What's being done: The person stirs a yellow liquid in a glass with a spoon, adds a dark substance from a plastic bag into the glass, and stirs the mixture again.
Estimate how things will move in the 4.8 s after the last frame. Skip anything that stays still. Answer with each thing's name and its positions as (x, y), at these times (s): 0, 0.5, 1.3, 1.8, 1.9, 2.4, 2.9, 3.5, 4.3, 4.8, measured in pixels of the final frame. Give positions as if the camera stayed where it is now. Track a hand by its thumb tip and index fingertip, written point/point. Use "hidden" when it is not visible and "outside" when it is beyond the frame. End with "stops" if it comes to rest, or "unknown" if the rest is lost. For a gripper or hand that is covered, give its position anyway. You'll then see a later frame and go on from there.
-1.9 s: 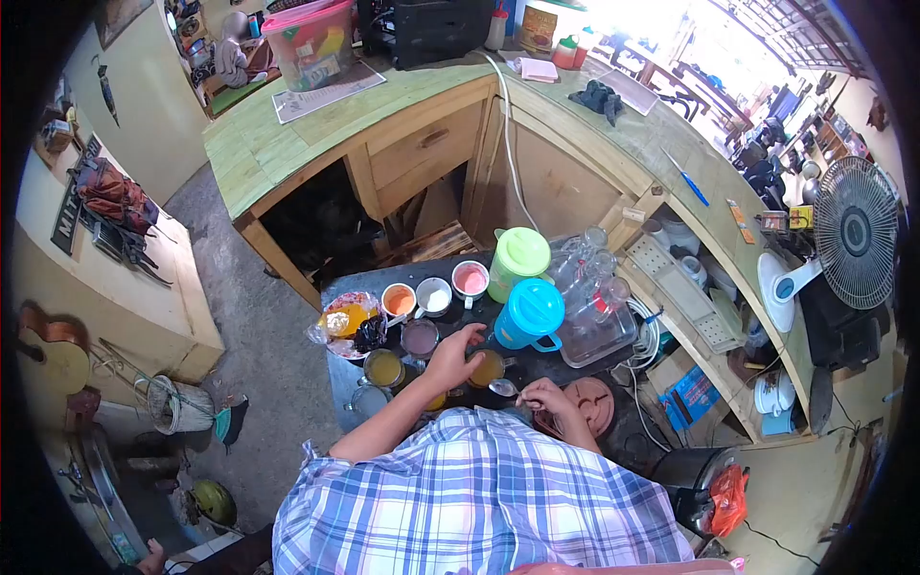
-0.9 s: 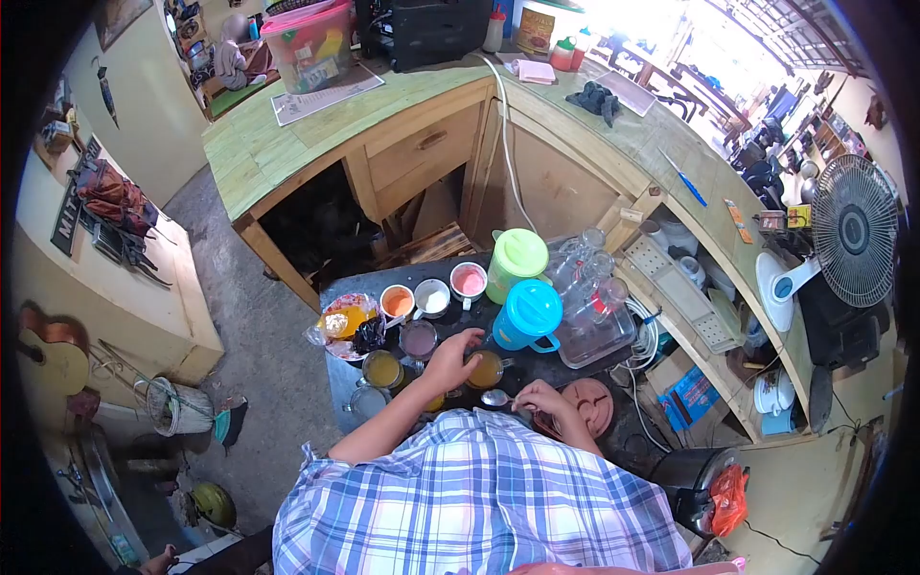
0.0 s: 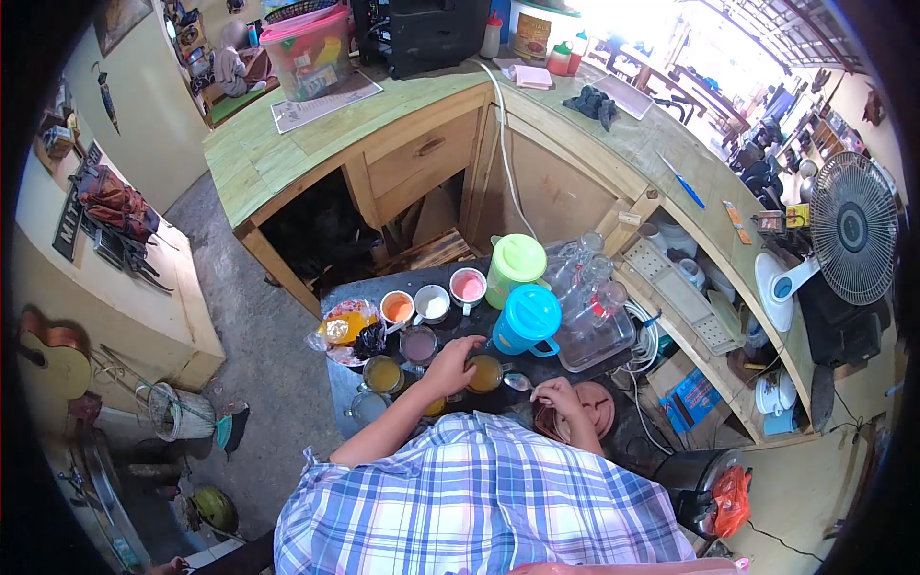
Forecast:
metal spoon: (526, 387) (525, 379) (518, 373) (515, 381) (510, 383) (505, 370) (530, 372) (517, 363) stops
left hand: (474, 368)/(482, 339) (485, 391)/(488, 342) (485, 394)/(490, 342) (477, 402)/(509, 351) (484, 399)/(498, 338) (481, 399)/(482, 337) (480, 391)/(485, 330) (490, 389)/(484, 334) (493, 390)/(492, 333) (489, 389)/(492, 333)
right hand: (536, 394)/(532, 400) (534, 389)/(532, 389) (524, 375)/(523, 375) (519, 377)/(519, 375) (519, 379)/(515, 381) (511, 375)/(510, 379) (532, 384)/(531, 387) (524, 369)/(522, 376) (519, 367)/(521, 370) (529, 366)/(525, 356)

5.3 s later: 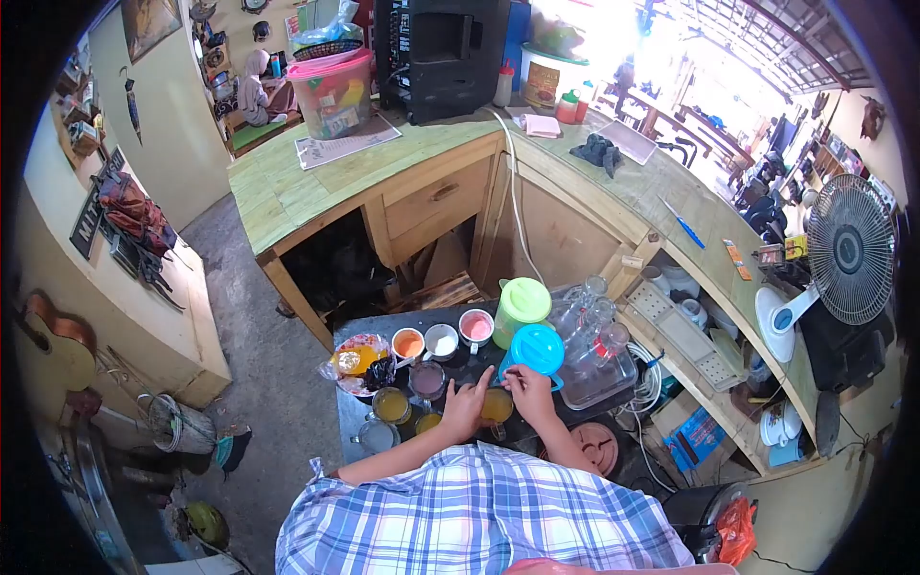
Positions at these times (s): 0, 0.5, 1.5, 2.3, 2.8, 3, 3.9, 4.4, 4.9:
metal spoon: (505, 381) (498, 382) (505, 388) (507, 389) (475, 387) (474, 388) (507, 413) (527, 418) (513, 411)
right hand: (508, 375)/(506, 373) (505, 372)/(504, 372) (514, 382)/(513, 382) (522, 386)/(520, 385) (482, 378)/(487, 381) (479, 376)/(486, 381) (540, 396)/(530, 414) (560, 394)/(555, 415) (542, 393)/(525, 408)

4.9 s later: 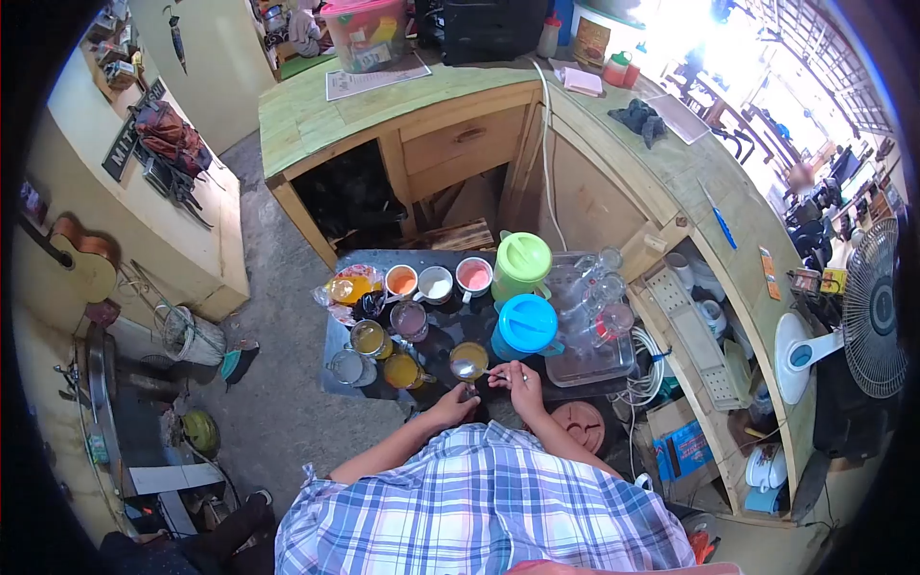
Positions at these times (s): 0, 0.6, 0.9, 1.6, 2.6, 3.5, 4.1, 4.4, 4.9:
metal spoon: (482, 371) (475, 350) (470, 349) (474, 358) (467, 365) (467, 357) (484, 354) (467, 369) (471, 360)
left hand: (480, 400)/(473, 392) (457, 392)/(456, 387) (453, 397)/(456, 391) (450, 403)/(453, 392) (467, 394)/(454, 403) stops
right hand: (515, 359)/(495, 370) (473, 362)/(479, 366) (472, 361)/(473, 368) (512, 360)/(489, 377) (508, 356)/(492, 378) (507, 357)/(490, 375) (527, 359)/(501, 375) (512, 364)/(492, 383) (477, 358)/(477, 356)

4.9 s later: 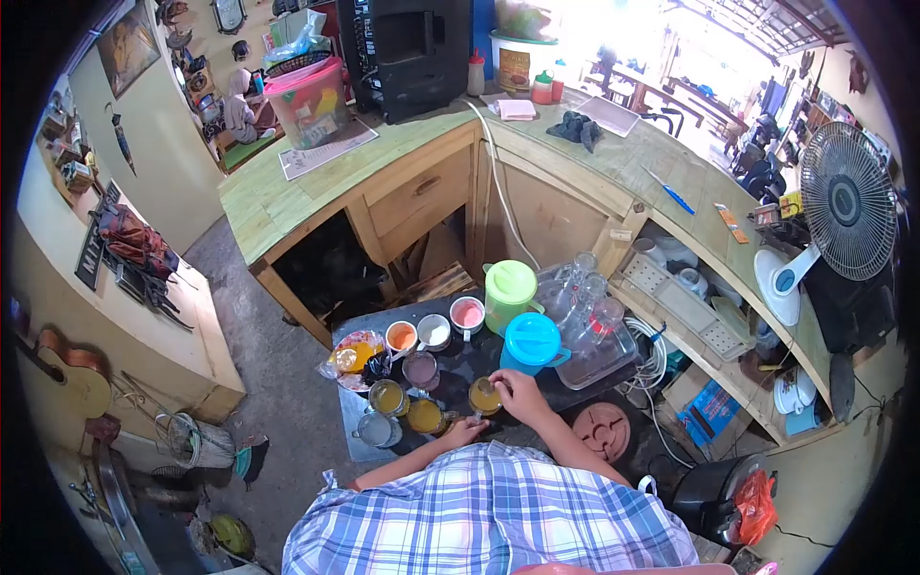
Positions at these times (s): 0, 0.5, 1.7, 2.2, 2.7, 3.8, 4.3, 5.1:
right hand: (498, 382)/(497, 381) (490, 399)/(494, 396) (489, 397)/(489, 397) (487, 394)/(488, 392) (483, 386)/(483, 381) (484, 395)/(488, 392) stops

